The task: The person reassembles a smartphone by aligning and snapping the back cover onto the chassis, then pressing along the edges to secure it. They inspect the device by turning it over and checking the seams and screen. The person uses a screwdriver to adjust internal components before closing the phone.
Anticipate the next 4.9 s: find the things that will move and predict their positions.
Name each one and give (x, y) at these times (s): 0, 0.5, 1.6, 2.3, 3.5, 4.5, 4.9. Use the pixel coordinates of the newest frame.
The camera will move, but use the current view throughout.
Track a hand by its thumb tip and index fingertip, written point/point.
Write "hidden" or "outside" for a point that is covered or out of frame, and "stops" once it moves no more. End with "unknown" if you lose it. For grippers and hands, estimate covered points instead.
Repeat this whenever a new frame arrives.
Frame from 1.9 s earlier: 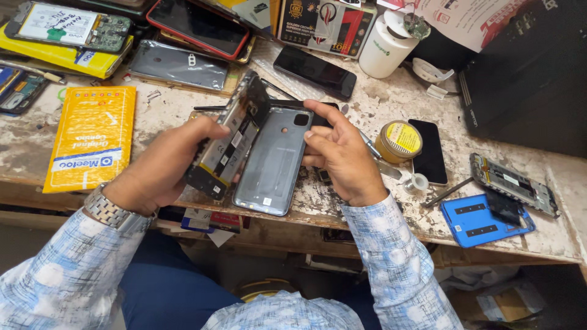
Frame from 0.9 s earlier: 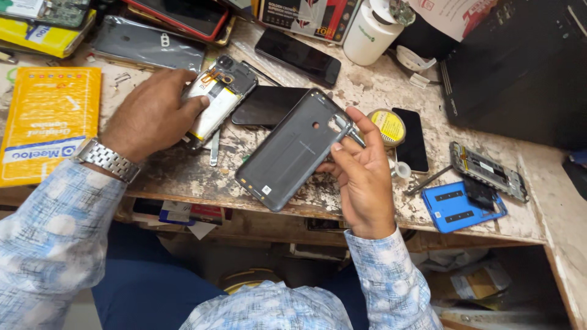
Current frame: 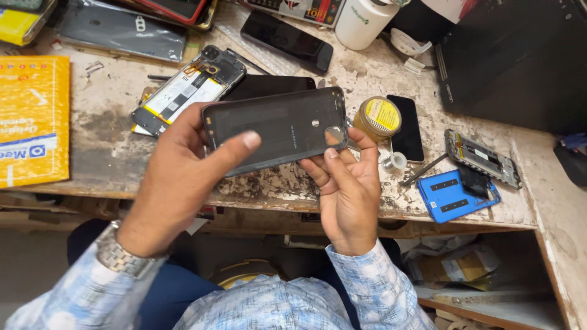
dark phone back cover: (273, 130) (225, 125) (238, 142) (231, 146) (236, 146) (264, 131) (283, 138)
left hand: (252, 139)/(245, 117) (205, 143)/(187, 128) (212, 155)/(199, 143) (212, 158)/(207, 147) (212, 157)/(202, 143) (235, 146)/(216, 135) (258, 154)/(242, 141)
right hand: (334, 151)/(347, 129) (358, 164)/(359, 155) (294, 168)/(294, 162) (265, 169)/(259, 159) (264, 176)/(259, 163) (267, 163)/(262, 151) (291, 159)/(285, 145)

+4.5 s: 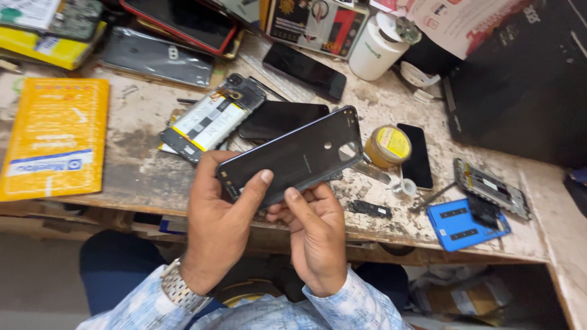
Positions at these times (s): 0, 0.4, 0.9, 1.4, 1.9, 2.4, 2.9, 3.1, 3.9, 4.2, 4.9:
smartphone chassis with screen and battery: (213, 119) (213, 119) (221, 108) (210, 111) (191, 112) (215, 101) (323, 119) (345, 128) (343, 146) (342, 149) (337, 144)
dark phone back cover: (292, 160) (309, 167) (331, 167) (322, 176) (327, 176) (323, 171) (329, 170) (335, 177) (354, 171) hidden hidden
left hand: (266, 175)/(249, 163) (285, 182)/(271, 169) (222, 140)/(181, 106) (213, 129)/(195, 105) (130, 87)/(208, 78) (197, 80)/(226, 101) (312, 133)/(306, 67) (332, 145)/(334, 80) (335, 165)/(337, 107) (337, 167)/(336, 112) (338, 166)/(326, 113)
right hand: (292, 190)/(288, 178) (314, 188)/(309, 174) (339, 185)/(332, 172) (339, 187)/(324, 165) (378, 172)/(328, 153) (382, 170)/(320, 150) (388, 171)/(323, 146) (390, 173)/(324, 146) (391, 172)/(321, 138) (390, 171)/(320, 137) (379, 166)/(311, 134)

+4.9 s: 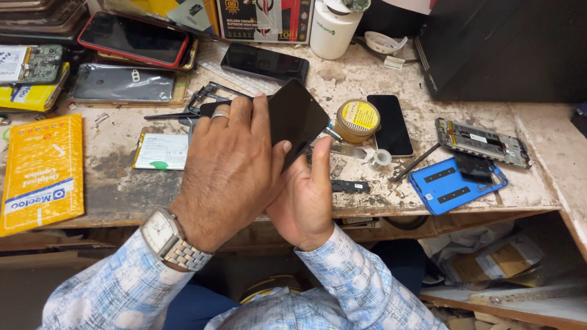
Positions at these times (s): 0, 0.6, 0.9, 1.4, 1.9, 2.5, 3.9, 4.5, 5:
smartphone chassis with screen and battery: (286, 126) (287, 128) (282, 123) (256, 174) (243, 190) (228, 210) (255, 193) (244, 190) (246, 181)
dark phone back cover: hidden hidden (278, 91) (255, 169) (251, 206) (228, 210) (255, 190) (242, 182) (243, 171)
left hand: (284, 148)/(257, 97) (290, 159)/(265, 97) (279, 159)/(257, 88) (235, 189)/(237, 151) (220, 218)/(234, 197) (219, 227)/(230, 221) (240, 204)/(241, 183) (208, 189)/(203, 168) (200, 185)/(190, 158)
right hand: (332, 139)/(262, 122) (330, 139)/(277, 111) (300, 139)/(269, 122) (300, 172)/(293, 154) (288, 227)/(290, 207) (302, 230)/(288, 229) (266, 198)/(271, 186) (279, 187)/(285, 176) (292, 179)/(298, 167)

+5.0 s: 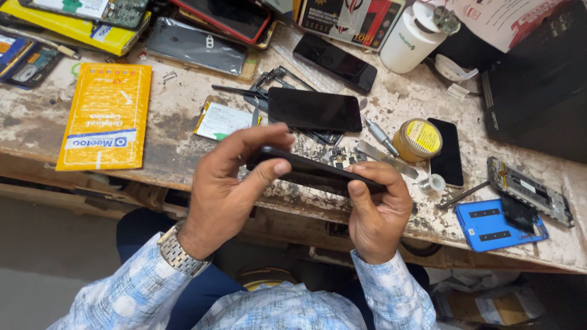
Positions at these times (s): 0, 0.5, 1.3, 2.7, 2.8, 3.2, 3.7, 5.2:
smartphone chassis with screen and battery: (316, 175) (331, 160) (347, 161) (317, 172) (316, 172) (307, 162) (301, 175) (291, 205)
dark phone back cover: (316, 165) (336, 154) (348, 150) (317, 169) (316, 169) (307, 158) hidden hidden
left hand: (281, 168)/(278, 140) (334, 168)/(342, 143) (346, 162)/(349, 139) (307, 180)/(307, 162) (307, 179)/(306, 163) (292, 162)/(297, 147) (264, 171)/(263, 145) (278, 216)/(280, 197)
right hand: (354, 183)/(362, 174) (351, 171)/(366, 147) (362, 164)/(371, 151) (338, 177)/(346, 165) (339, 177)/(347, 165) (344, 175)/(353, 163) (334, 187)/(343, 173) (320, 224)/(320, 208)

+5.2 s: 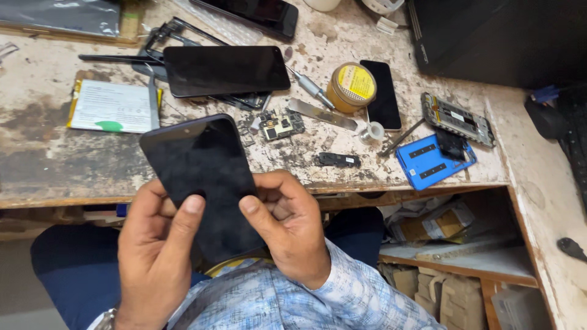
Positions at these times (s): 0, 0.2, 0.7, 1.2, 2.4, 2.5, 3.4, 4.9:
smartphone chassis with screen and battery: (207, 188) (177, 168) (180, 123) (170, 169) (170, 130) (169, 133) (210, 136) (224, 144)
small black phone speaker module: (338, 160) (338, 160) (324, 162) (313, 163) (416, 159) stops
left hand: (193, 205)/(193, 180) (164, 187)/(152, 167) (183, 139)/(185, 164) (157, 157)/(154, 137) (170, 147)/(157, 103) (170, 153)/(159, 105) (207, 154)/(195, 111) (203, 149)/(201, 112)
right hand: (246, 204)/(244, 184) (245, 218)/(247, 184) (326, 171)/(327, 152) (318, 174)/(312, 161) (244, 172)/(253, 120) (217, 166)/(224, 115) (244, 153)/(254, 121) (258, 152)/(265, 124)

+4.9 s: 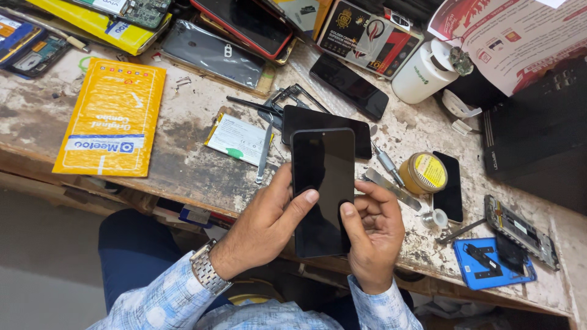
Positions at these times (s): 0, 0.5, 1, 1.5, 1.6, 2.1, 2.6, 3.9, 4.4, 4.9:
smartphone chassis with screen and battery: (323, 192) (321, 191) (337, 189) (346, 179) (346, 178) (345, 178) (344, 178) (342, 177) (342, 177) (312, 171)
left hand: (314, 193)/(315, 163) (314, 193)/(317, 161) (326, 196)/(334, 175) (321, 185)/(327, 153) (321, 185)/(327, 154) (322, 185)/(330, 153) (321, 183)/(329, 153) (321, 183)/(328, 151) (318, 183)/(325, 152) (299, 157)/(318, 140)
right hand: (344, 206)/(357, 185) (343, 205)/(355, 184) (358, 202)/(371, 184) (367, 195)/(380, 177) (366, 196)/(379, 177) (364, 195)/(376, 175) (364, 195)/(377, 174) (363, 195)/(376, 175) (362, 196)/(375, 176) (332, 201)/(361, 169)

